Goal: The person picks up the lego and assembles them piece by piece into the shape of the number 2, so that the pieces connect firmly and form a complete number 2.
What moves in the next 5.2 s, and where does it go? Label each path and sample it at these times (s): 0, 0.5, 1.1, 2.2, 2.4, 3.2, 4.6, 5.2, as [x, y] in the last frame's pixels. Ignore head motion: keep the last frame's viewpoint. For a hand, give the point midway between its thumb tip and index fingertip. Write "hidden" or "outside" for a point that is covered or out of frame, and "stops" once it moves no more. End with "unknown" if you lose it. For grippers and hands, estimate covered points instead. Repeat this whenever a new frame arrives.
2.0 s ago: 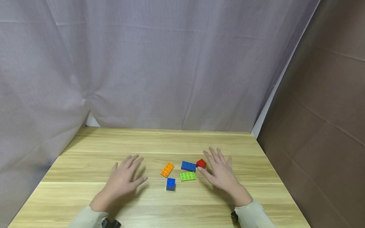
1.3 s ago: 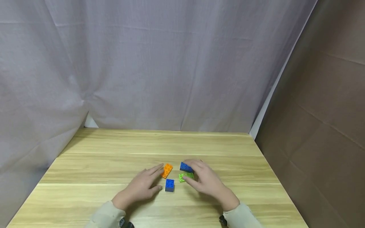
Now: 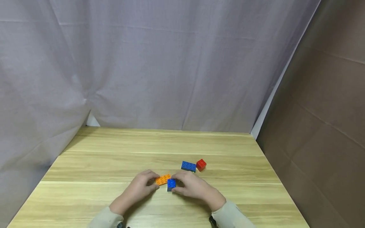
blue square lego brick: [172, 184] [171, 179] [166, 177] [164, 179] stops
right hand: [177, 183] [177, 178] [172, 176] [169, 179] stops

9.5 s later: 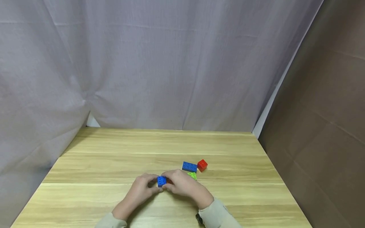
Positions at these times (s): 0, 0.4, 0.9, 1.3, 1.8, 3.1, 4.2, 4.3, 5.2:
blue long lego brick: [190, 167] [190, 167] [190, 167] [190, 167] [190, 167] [188, 166] [187, 164] [185, 164] [178, 166]
right hand: [168, 182] [168, 182] [168, 181] [168, 181] [172, 177] [192, 165] [190, 163] [189, 164] [182, 167]

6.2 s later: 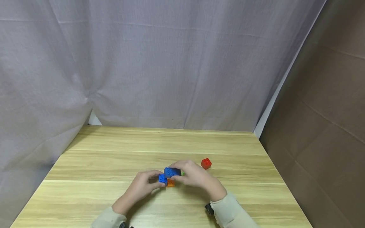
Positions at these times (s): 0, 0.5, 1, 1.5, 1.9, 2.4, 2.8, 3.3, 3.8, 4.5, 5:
blue long lego brick: [172, 172] [170, 176] stops
right hand: [176, 172] [174, 176] [172, 178] [171, 178] [170, 177] [170, 176] [170, 176] [170, 176] [176, 175] stops

